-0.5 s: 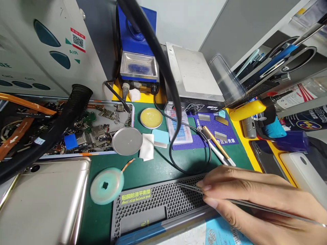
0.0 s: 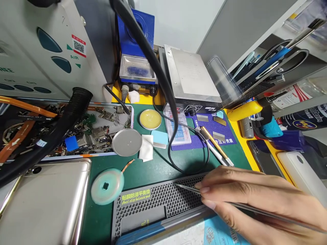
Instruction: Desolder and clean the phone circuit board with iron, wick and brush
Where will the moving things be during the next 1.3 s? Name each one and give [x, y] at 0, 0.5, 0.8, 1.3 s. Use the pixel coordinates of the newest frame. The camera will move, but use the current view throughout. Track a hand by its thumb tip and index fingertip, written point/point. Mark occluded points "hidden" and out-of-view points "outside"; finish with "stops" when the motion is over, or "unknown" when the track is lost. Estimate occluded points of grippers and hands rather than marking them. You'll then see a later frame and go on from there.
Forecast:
metal tweezers: [243, 206] [248, 199] outside outside
right hand: [207, 205]/[199, 199] [231, 210]/[225, 204] outside outside

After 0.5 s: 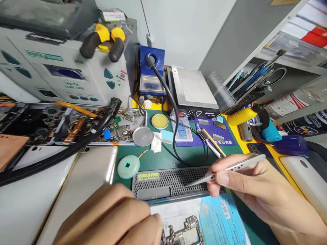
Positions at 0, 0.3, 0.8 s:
metal tweezers: [227, 170] [231, 195] [228, 201]
left hand: [141, 211]/[153, 224] [156, 212]/[169, 239] [156, 216]/[165, 242]
right hand: [215, 177]/[213, 176] [215, 205]/[212, 199] [207, 224]/[205, 216]

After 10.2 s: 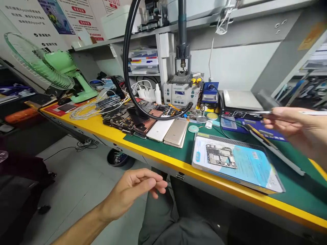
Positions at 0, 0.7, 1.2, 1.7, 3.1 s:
metal tweezers: hidden hidden [270, 126] [285, 128] [319, 130]
blue and white flat package: [235, 162] [235, 162] [235, 162] [230, 165] [222, 157]
phone circuit board: [221, 157] [221, 157] [221, 157] [216, 159] [215, 152]
left hand: [156, 179]/[162, 181] [146, 157]/[150, 172] [178, 166]/[176, 152] [202, 173]/[217, 144] [196, 110]/[190, 119]

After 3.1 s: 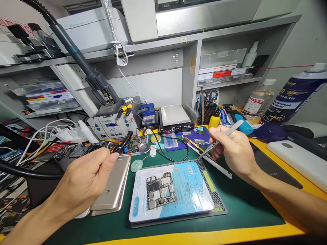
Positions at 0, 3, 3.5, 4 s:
metal tweezers: [220, 140] [198, 142] [198, 142] [195, 141]
right hand: [206, 128]/[214, 143] [185, 144]/[185, 147] [185, 144]/[185, 148] [182, 146]/[184, 146]

